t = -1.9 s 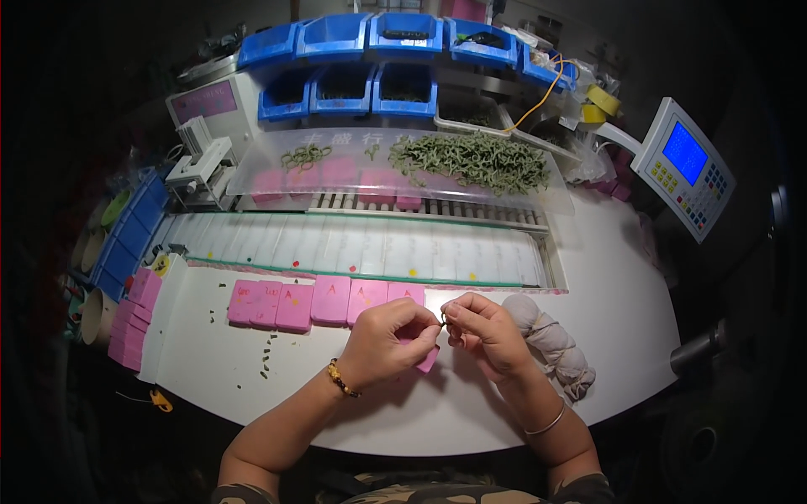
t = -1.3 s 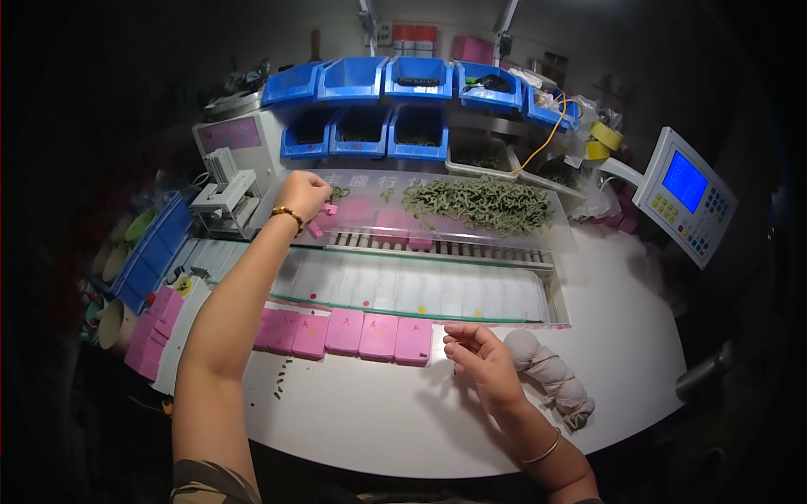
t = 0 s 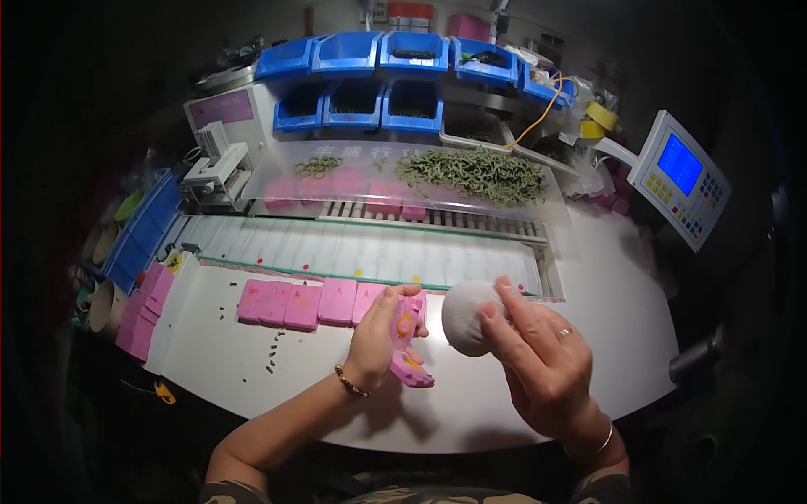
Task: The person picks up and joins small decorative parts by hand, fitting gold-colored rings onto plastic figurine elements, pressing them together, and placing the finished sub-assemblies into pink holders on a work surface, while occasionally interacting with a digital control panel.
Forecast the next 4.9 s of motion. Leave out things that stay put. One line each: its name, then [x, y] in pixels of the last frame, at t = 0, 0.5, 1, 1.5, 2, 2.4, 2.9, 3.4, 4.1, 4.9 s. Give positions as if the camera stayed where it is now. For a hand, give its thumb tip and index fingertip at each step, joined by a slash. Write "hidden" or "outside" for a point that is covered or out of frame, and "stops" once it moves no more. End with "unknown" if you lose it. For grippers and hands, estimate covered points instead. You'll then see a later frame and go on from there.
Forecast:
pink rubber mold: [409, 338] [365, 301] [420, 328] [399, 311] [306, 233] [264, 229] stops
pink rubber mold: [401, 298] [401, 298] [401, 298] [401, 298] [401, 309] [424, 292] [421, 299] [437, 285] [391, 323] [412, 347]
tied cloth powder bag: [485, 325] [531, 334] [553, 348] stops
small green wax ring: hidden hidden hidden hidden hidden hidden hidden [425, 296] [393, 309] [412, 328]
left hand: [392, 291]/[422, 293] [355, 268]/[384, 276] [424, 337]/[410, 323] [396, 341]/[400, 308] [324, 244]/[302, 233] [401, 264]/[422, 276] [435, 335]/[436, 258] [444, 320]/[421, 264] [379, 271]/[391, 286] [411, 298]/[408, 294]
right hand: [496, 349]/[476, 312] [538, 345]/[520, 314] [440, 349]/[445, 320] [435, 316]/[434, 284] [409, 337]/[413, 274] [432, 324]/[445, 252] [423, 327]/[431, 282] [469, 283]/[467, 253] [406, 341]/[403, 313] [424, 333]/[428, 320]

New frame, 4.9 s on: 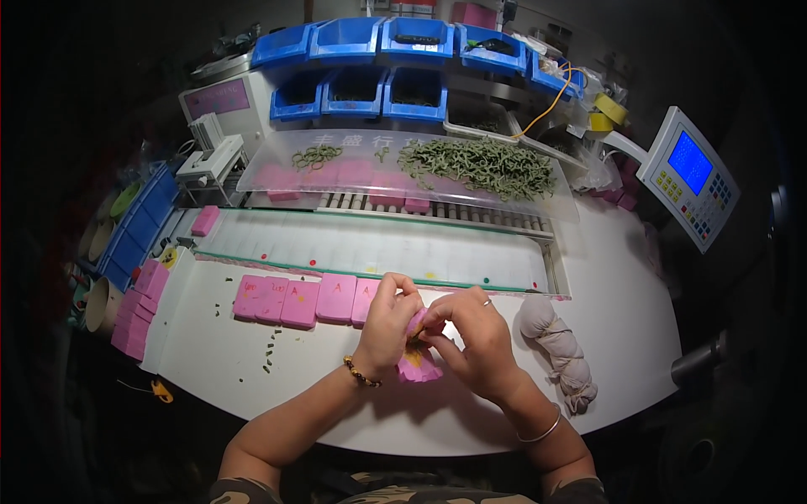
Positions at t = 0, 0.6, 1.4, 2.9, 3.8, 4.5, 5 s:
pink rubber mold: [417, 352] [422, 355] [418, 346] [432, 318] [429, 335] [435, 316] [406, 307]
tied cloth powder bag: [559, 352] [559, 352] [559, 352] [559, 352] [544, 332] [454, 369] [553, 330]
small green wax ring: [417, 330] [452, 296] [432, 292] hidden hidden hidden hidden
left hand: [416, 298]/[413, 293] [437, 310]/[449, 315] [430, 308]/[430, 310] [428, 270]/[431, 289] [411, 285]/[428, 301] [413, 295]/[414, 296] [371, 264]/[421, 280]
right hand: [429, 335]/[434, 322] [463, 324]/[460, 323] [463, 330]/[467, 321] [435, 341]/[429, 324] [549, 346]/[546, 305] [476, 384]/[441, 362] [558, 340]/[544, 312]

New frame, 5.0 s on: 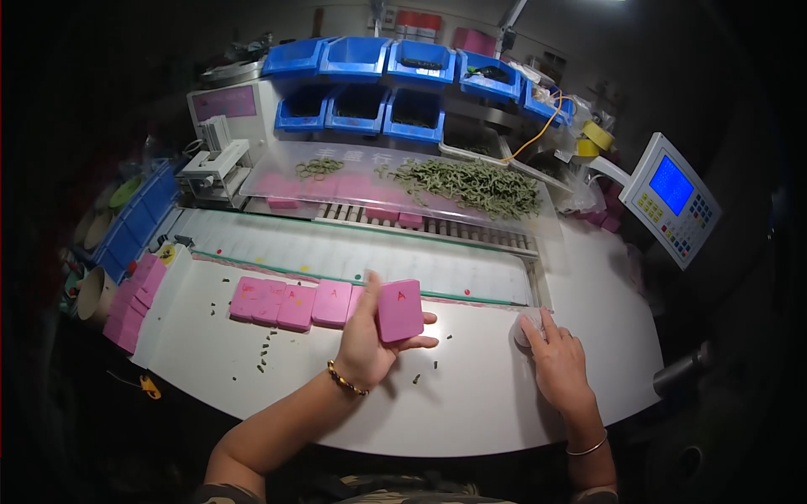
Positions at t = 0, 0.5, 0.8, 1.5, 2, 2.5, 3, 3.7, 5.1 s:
pink rubber mold: [400, 310] [429, 343] [431, 332] [309, 241] [349, 293] stops
pink rubber mold: [357, 304] [357, 304] [357, 304] [357, 304] [398, 314] [431, 315] [428, 324] [438, 336] [419, 358]
tied cloth powder bag: [535, 338] [551, 360] stops
left hand: [367, 270]/[413, 288] [423, 339]/[427, 323] [431, 347]/[405, 315] [312, 256]/[299, 243] [348, 315]/[333, 294] [429, 317]/[443, 291] [430, 360]/[437, 287] [423, 311]/[436, 305] [429, 323]/[436, 328]
right hand: [540, 349]/[526, 322] [441, 355]/[447, 337] [452, 339]/[456, 322] [381, 341]/[392, 279] [394, 339]/[403, 286] [427, 351]/[446, 283] [430, 348]/[437, 297] [441, 327]/[432, 303] [446, 326]/[455, 333]

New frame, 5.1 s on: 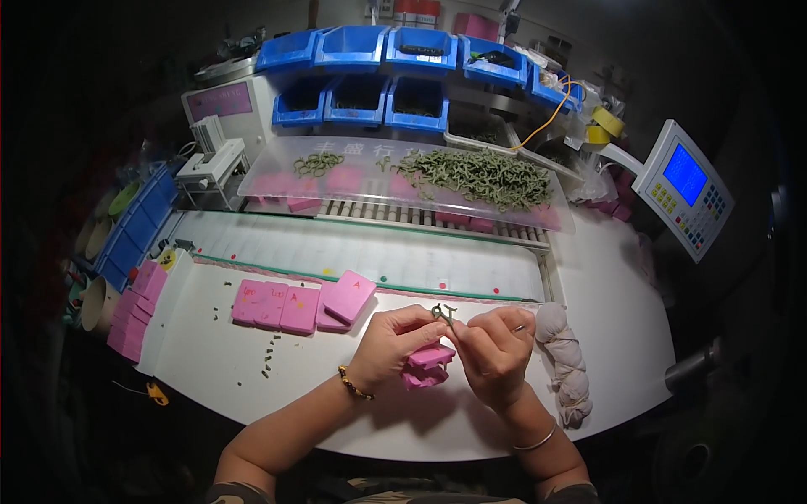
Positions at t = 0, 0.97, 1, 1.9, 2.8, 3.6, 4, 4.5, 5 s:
pink rubber mold: [427, 364] [411, 178] [419, 184] [459, 314] [467, 348] [525, 338] [520, 363] [440, 345] [340, 247]
tied cloth powder bag: [565, 362] [565, 362] [565, 362] [565, 362] [503, 338] [547, 370] stops
small green wax ring: [443, 314] [415, 150] [415, 150] hidden hidden hidden hidden hidden hidden
left hand: [438, 325]/[446, 329] [409, 149]/[409, 148] [416, 156]/[417, 157] [423, 256]/[440, 281] [434, 289]/[446, 289] [419, 295]/[438, 307] [448, 351]/[444, 329] [441, 356]/[416, 317] [330, 239]/[332, 230]
right hand: [456, 328]/[466, 336] [473, 357]/[473, 340] [477, 352]/[477, 334] [467, 372]/[448, 352] [516, 359]/[496, 327] [488, 355]/[492, 309] [474, 355]/[478, 339] [472, 337]/[469, 319] [603, 289]/[595, 273]

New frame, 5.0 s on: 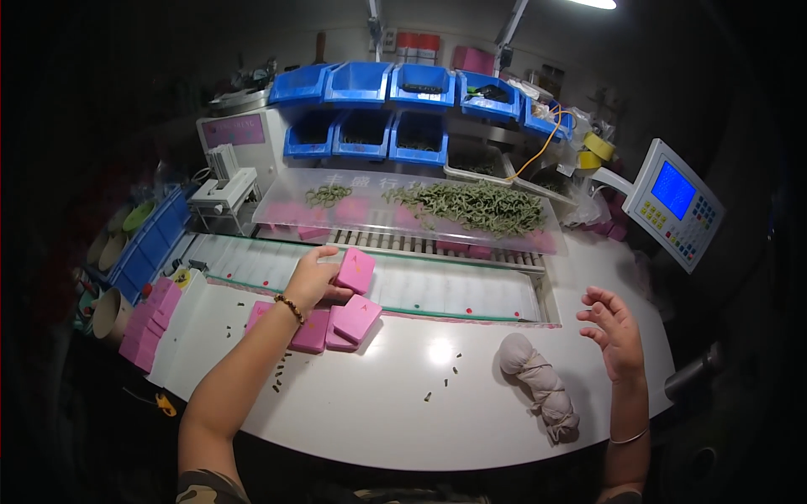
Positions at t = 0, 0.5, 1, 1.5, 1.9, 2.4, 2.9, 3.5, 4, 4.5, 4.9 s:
pink rubber mold: [356, 270] [341, 258] [435, 250] [435, 250] [435, 250] [269, 251] [344, 344] [366, 395] stops
left hand: [341, 265]/[343, 257] [334, 275]/[325, 260] [368, 302]/[356, 277] [372, 327]/[367, 310] [359, 312]/[350, 297] [274, 261]/[262, 248] [336, 369]/[331, 342] [306, 249]/[299, 227] [316, 226]/[318, 220] [298, 216]/[288, 210] [325, 224]/[318, 211]
right hand: [595, 307]/[589, 292] [633, 283]/[631, 273] [658, 259]/[664, 248] [670, 266]/[667, 259] [661, 262]/[665, 251] [670, 255]/[670, 248] [672, 259]/[675, 250] [626, 313]/[625, 309] [517, 449]/[523, 435] [518, 443]/[523, 429] [515, 448]/[520, 434]

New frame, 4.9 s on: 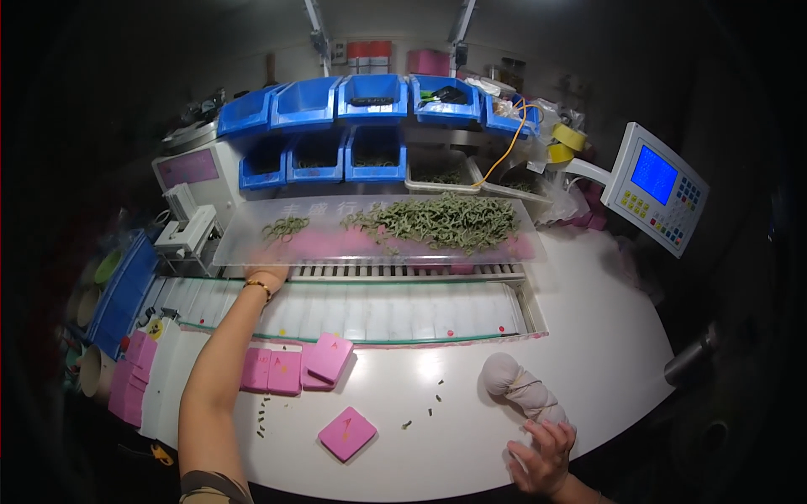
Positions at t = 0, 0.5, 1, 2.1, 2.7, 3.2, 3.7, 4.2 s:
pink rubber mold: [328, 357] [328, 357] [332, 354] [334, 354] [335, 355] [339, 353] [275, 297] [237, 300]
pink rubber mold: [347, 433] [347, 433] [347, 433] [347, 433] [347, 433] [347, 433] [347, 433] [367, 423]
left hand: [291, 252]/[282, 240] [349, 348]/[325, 316] [333, 369]/[319, 348] [330, 375]/[317, 354] [332, 376]/[320, 355] [336, 368]/[324, 345] [289, 309]/[271, 295] [357, 433]/[341, 409]
right hand: [514, 462]/[517, 449] [532, 445]/[534, 442] [648, 260]/[659, 246] [656, 249]/[662, 232] [660, 254]/[661, 250] [602, 287]/[602, 275] [422, 445]/[402, 421] [377, 440]/[361, 398]

